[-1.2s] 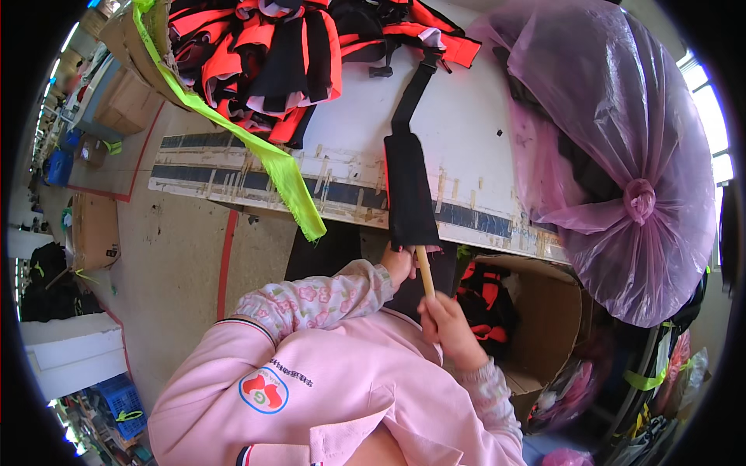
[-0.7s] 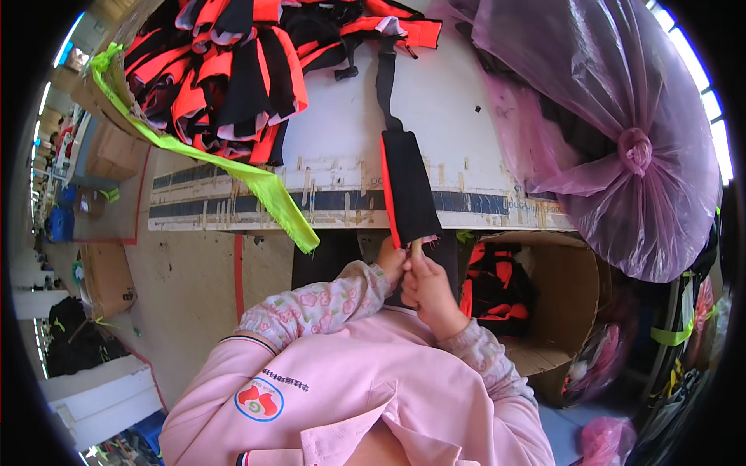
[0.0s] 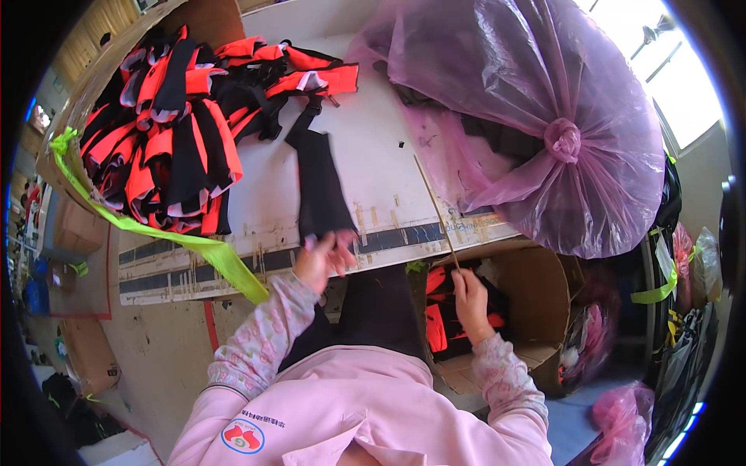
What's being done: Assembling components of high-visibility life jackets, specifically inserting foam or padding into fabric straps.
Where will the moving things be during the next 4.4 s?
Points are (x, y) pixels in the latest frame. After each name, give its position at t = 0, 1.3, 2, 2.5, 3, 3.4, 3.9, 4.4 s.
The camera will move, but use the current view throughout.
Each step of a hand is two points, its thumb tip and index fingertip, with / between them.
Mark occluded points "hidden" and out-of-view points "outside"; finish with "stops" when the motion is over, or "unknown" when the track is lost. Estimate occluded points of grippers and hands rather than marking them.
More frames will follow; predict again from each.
black and orange fabric strap with buckle: (319, 184) (364, 201) (369, 202) (367, 212) (361, 217) (359, 232) (354, 230) (351, 223)
wooden stick: (437, 214) (436, 195) stops
gray foam pad: hidden (452, 255) (385, 307) (369, 274) hidden hidden hidden hidden
left hand: (332, 234)/(349, 240) (368, 242)/(382, 256) (380, 245)/(390, 243) (380, 254)/(397, 257) (376, 266)/(382, 263) (348, 275)/(363, 270) (359, 275)/(367, 273) (370, 280)/(371, 279)
right hand: (458, 277)/(457, 275) (514, 281)/(531, 256) (444, 351)/(408, 343) (400, 297)/(378, 278) (385, 285)/(383, 277) (366, 300)/(365, 295) (361, 291)/(363, 291) (362, 281)/(365, 285)

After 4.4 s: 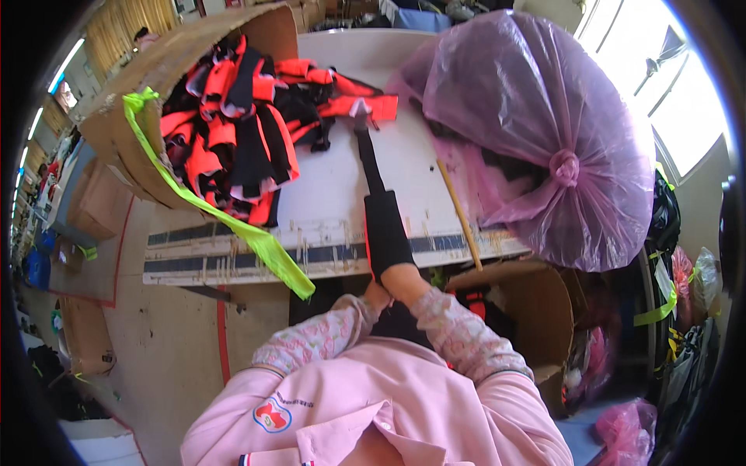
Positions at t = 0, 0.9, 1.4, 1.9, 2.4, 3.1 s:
black and orange fabric strap with buckle: (386, 230) (381, 230) (375, 227) (380, 229) (373, 230) (424, 255)
left hand: (398, 281)/(399, 281) (376, 281)/(384, 283) (390, 268)/(396, 281) (381, 272)/(391, 273) (388, 281)/(391, 283) (392, 298)/(403, 289)
right hand: (390, 283)/(393, 287) (374, 281)/(376, 295) (409, 272)/(399, 242) (399, 283)/(391, 259) (370, 255)/(371, 226) (445, 267)/(444, 245)

